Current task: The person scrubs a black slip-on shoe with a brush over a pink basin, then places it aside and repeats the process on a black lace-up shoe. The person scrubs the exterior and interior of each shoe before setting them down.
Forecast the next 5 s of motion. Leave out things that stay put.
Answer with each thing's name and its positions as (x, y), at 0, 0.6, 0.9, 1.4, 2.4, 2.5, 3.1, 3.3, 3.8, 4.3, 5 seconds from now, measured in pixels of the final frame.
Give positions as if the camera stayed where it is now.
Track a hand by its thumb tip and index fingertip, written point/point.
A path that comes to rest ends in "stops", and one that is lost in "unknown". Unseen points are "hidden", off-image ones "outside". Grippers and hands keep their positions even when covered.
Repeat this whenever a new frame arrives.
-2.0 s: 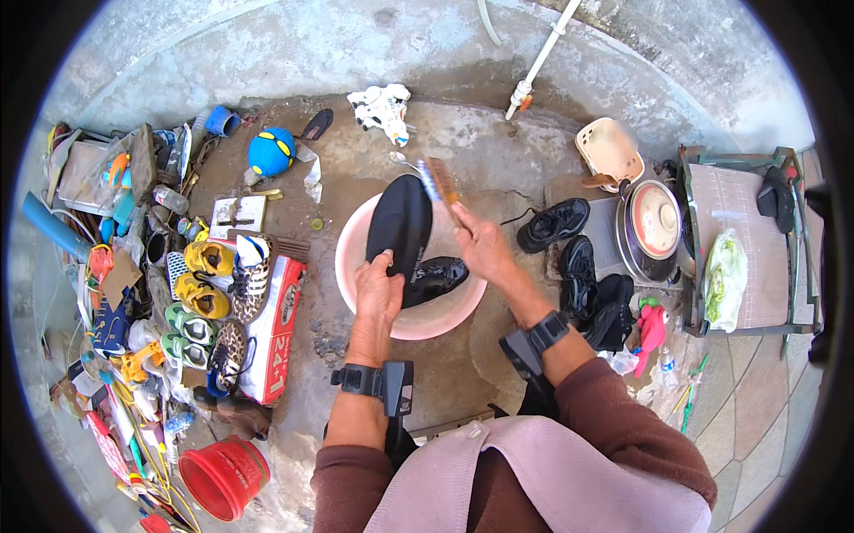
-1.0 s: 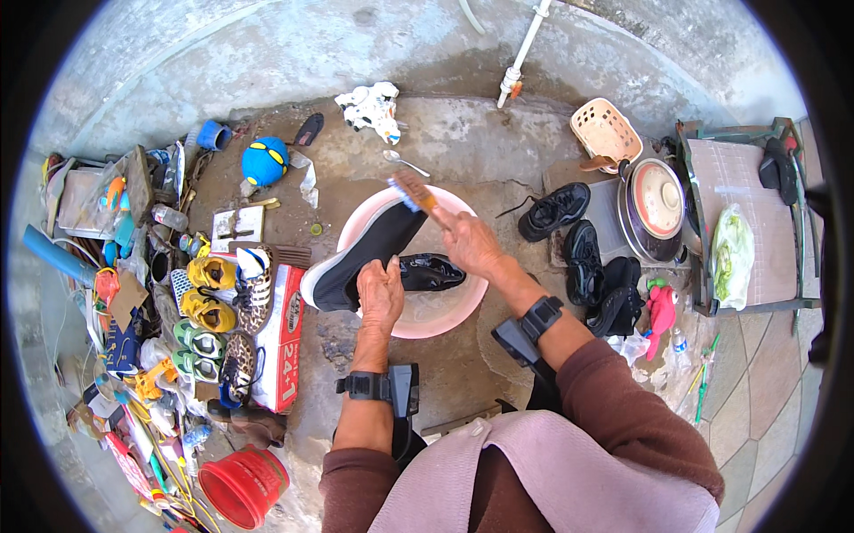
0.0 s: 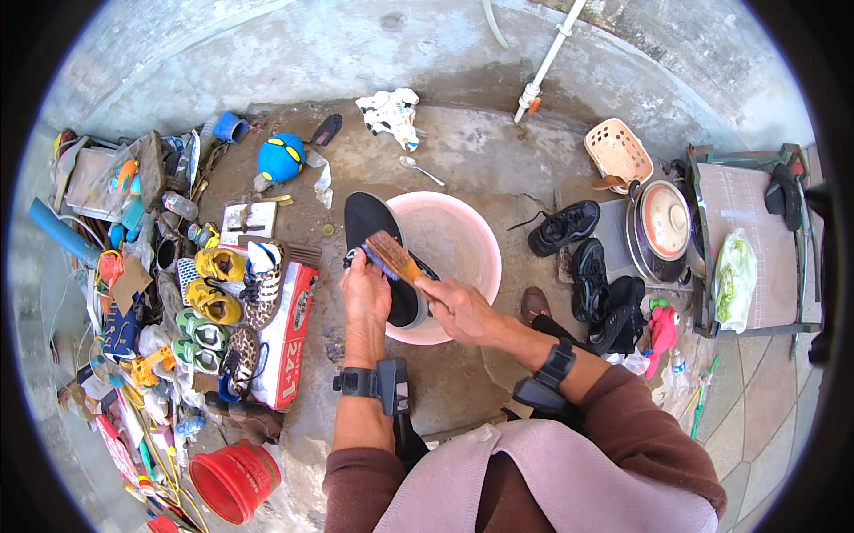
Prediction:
black slip-on shoe: (378, 247) (392, 255) (402, 255) (382, 241) (394, 239) (394, 236) (417, 231) (408, 240) (398, 232) (359, 243) (376, 249)
wooden scrub brush: (400, 264) (415, 242) (424, 219) (466, 283) (416, 254) (419, 261) (469, 146) (468, 157) (469, 157) (449, 278) (467, 234)
left hand: (358, 248)/(361, 243) (363, 247)/(374, 242) (384, 251)/(389, 248) (340, 246)/(358, 233) (357, 241)/(401, 231) (356, 241)/(401, 232) (422, 255)/(419, 260) (436, 268)/(420, 273) (344, 248)/(368, 229) (330, 251)/(349, 232) (357, 247)/(379, 233)
right hand: (434, 303)/(419, 283) (442, 290)/(429, 263) (443, 258)/(434, 234) (468, 290)/(463, 284) (451, 281)/(434, 264) (453, 288)/(435, 271) (454, 173)/(470, 157) (460, 178)/(465, 165) (468, 189)/(464, 173) (459, 297)/(453, 284) (463, 250)/(459, 231)

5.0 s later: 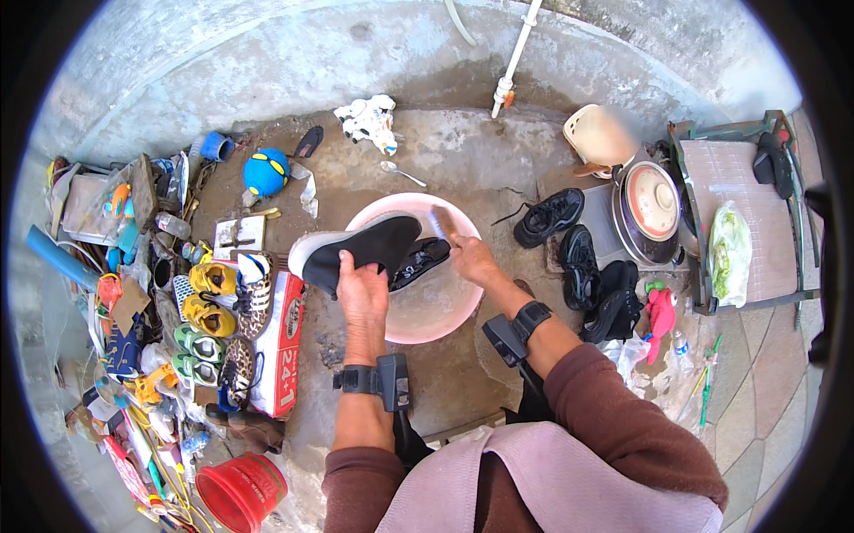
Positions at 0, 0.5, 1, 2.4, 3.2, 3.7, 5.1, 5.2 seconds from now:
black slip-on shoe: (356, 251) (353, 253) (356, 262) (347, 269) (369, 256) (396, 260) (370, 244) (365, 248)
wooden scrub brush: (447, 229) (422, 236) (380, 255) (382, 264) (401, 238) (421, 229) (439, 243) (448, 250)
left hand: (337, 249)/(359, 235) (335, 247)/(355, 247) (305, 242)/(333, 252) (312, 255)/(329, 244) (396, 271)/(384, 274) (421, 297)/(410, 294) (355, 261)/(366, 249) (350, 262)/(362, 253)
right hand: (444, 245)/(439, 227) (430, 261)/(424, 241) (413, 291)/(398, 260) (418, 293)/(403, 277) (442, 259)/(421, 247) (422, 259)/(434, 232) (445, 266)/(438, 243) (453, 274)/(447, 248)

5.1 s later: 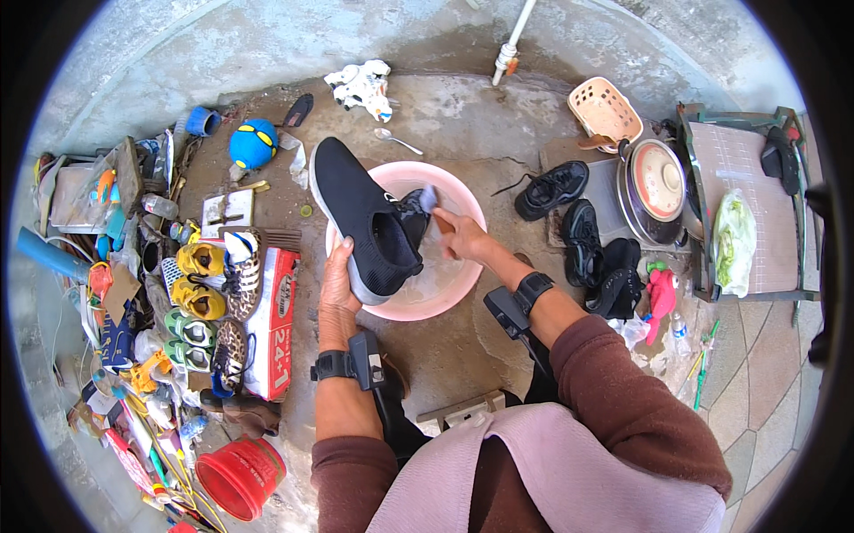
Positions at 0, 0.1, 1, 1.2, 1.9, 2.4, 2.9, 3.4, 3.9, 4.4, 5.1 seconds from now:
black slip-on shoe: (363, 217) (357, 222) (393, 236) (390, 233) (404, 224) (350, 218) (317, 206) (297, 216) (321, 217) (356, 222) (390, 225)
wooden scrub brush: (436, 215) (446, 222) (427, 234) (422, 232) (432, 222) (404, 245) (402, 255) (410, 286) (380, 229) (382, 212) (425, 216)
left hand: (347, 236)/(359, 223) (342, 238)/(355, 227) (379, 248)/(372, 238) (375, 243)/(368, 234) (402, 236)/(385, 224) (340, 235)/(321, 217) (328, 236)/(286, 220) (294, 242)/(274, 229) (303, 235)/(306, 221) (330, 230)/(353, 218) (385, 231)/(374, 222)
right hand: (443, 240)/(436, 215) (452, 247)/(445, 219) (424, 235)/(419, 227) (432, 243)/(418, 230) (424, 223)/(423, 214) (441, 258)/(417, 246) (424, 245)/(403, 245) (419, 288)/(415, 284) (451, 240)/(428, 228) (419, 245)/(407, 221) (424, 241)/(415, 219)

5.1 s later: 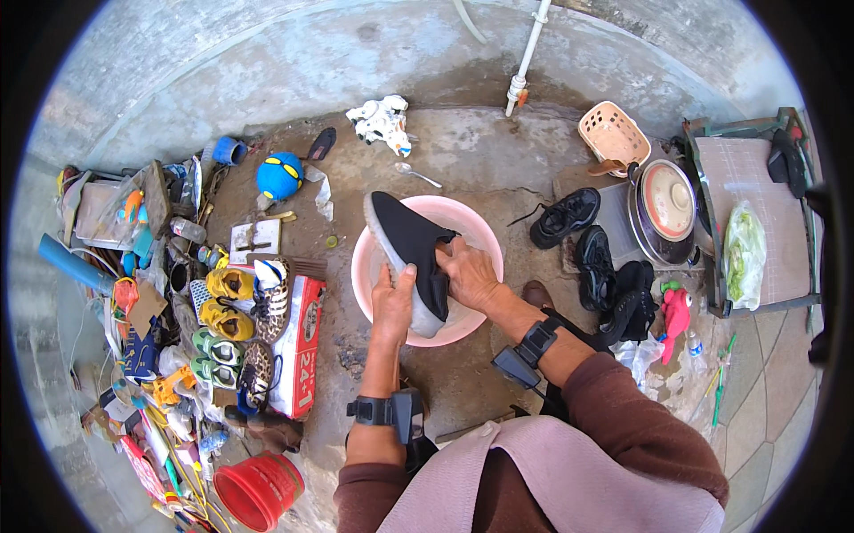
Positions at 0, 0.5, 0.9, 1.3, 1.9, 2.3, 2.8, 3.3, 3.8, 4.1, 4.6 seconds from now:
black slip-on shoe: (411, 259) (362, 240) (352, 241) (342, 245) (338, 252) (409, 249) (409, 247) (425, 250) (392, 233) (383, 230) (356, 231)
wooden scrub brush: (443, 249) (431, 285) (426, 278) (449, 247) (447, 244) (438, 245) (442, 262) (456, 243) (453, 254) (449, 259) (439, 272)
left hand: (406, 264)/(396, 255) (357, 266)/(339, 243) (336, 265)/(331, 247) (343, 268)/(315, 252) (325, 269)/(318, 257) (388, 259)/(390, 247) (394, 267)/(371, 242) (410, 264)/(396, 247) (389, 266)/(377, 237) (374, 269)/(354, 241) (353, 266)/(325, 240)
right hand: (442, 272)/(434, 253) (457, 286)/(436, 280) (457, 278)/(430, 272) (485, 256)/(470, 252) (492, 261)/(473, 252) (452, 268)/(439, 248) (461, 276)/(446, 260) (450, 244)/(448, 240) (471, 252)/(444, 240) (478, 262)/(451, 251) (480, 278)/(460, 272)

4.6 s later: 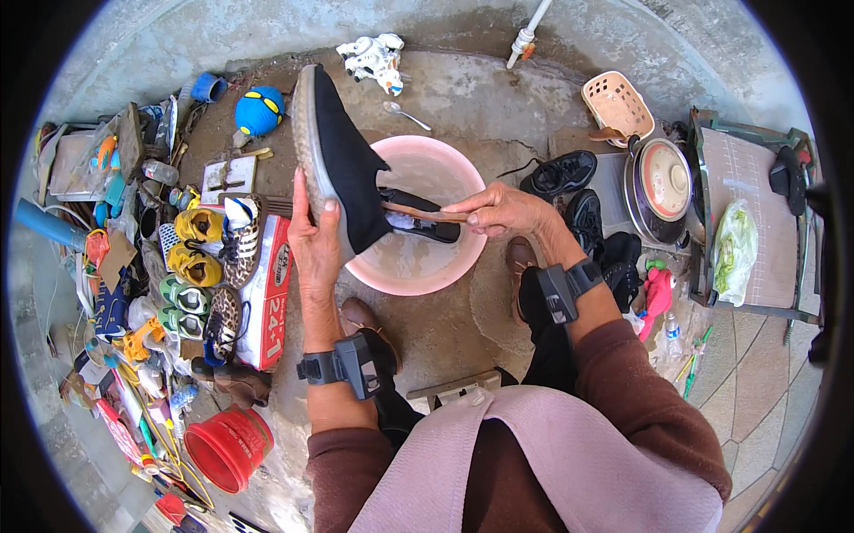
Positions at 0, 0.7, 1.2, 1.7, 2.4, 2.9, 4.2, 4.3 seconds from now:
black slip-on shoe: (338, 163) (300, 184) (404, 182) (360, 165) (401, 165) (364, 174) (327, 177) (325, 177)
wooden scrub brush: (426, 215) (419, 213) (433, 195) (450, 215) (469, 202) (448, 219) (414, 229) (414, 229)
left hand: (331, 201)/(302, 172) (283, 201)/(277, 185) (395, 195)/(372, 186) (373, 186)/(337, 165) (403, 185)/(376, 165) (360, 183)/(335, 175) (313, 189)/(328, 179) (313, 189)/(324, 178)
right hand: (470, 225)/(448, 217) (463, 228)/(449, 219) (450, 207)/(435, 187) (470, 223)/(451, 206) (464, 180)/(448, 168) (456, 215)/(437, 205) (464, 236)/(434, 221) (464, 235)/(434, 221)

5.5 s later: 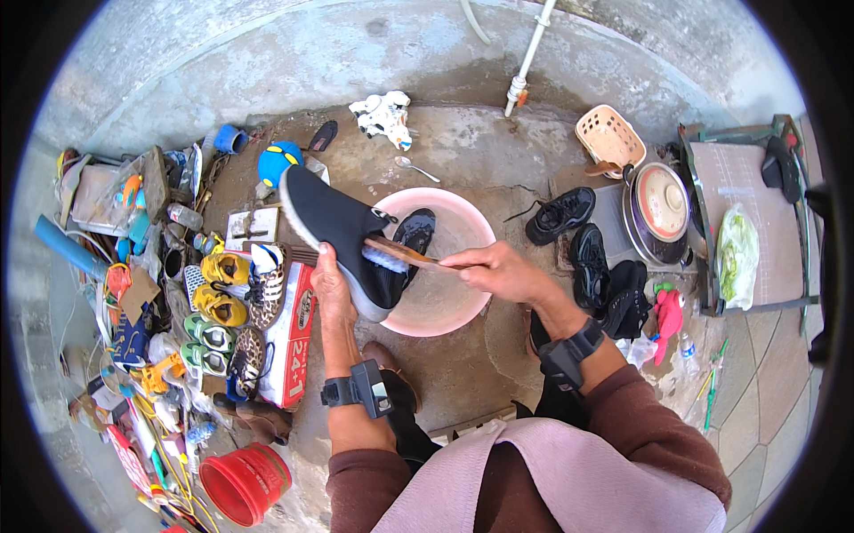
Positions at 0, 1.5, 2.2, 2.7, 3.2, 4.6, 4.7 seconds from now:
black slip-on shoe: (342, 237) (397, 232) (361, 222) (325, 232) (326, 245) (400, 254) (419, 256)
wooden scrub brush: (407, 257) (445, 245) (450, 273) (449, 238) (443, 288) (409, 231) (421, 216)
left hand: (322, 242)/(344, 243) (384, 234)/(379, 222) (341, 234)/(345, 220) (316, 239)/(312, 224) (301, 248)/(319, 234) (380, 237)/(379, 238) (406, 238)/(401, 239)
right hand: (463, 275)/(444, 259) (464, 267)/(452, 250) (494, 271)/(464, 268) (487, 243)/(464, 237) (466, 289)/(460, 290) (445, 268)/(434, 245) (453, 253)/(444, 231)

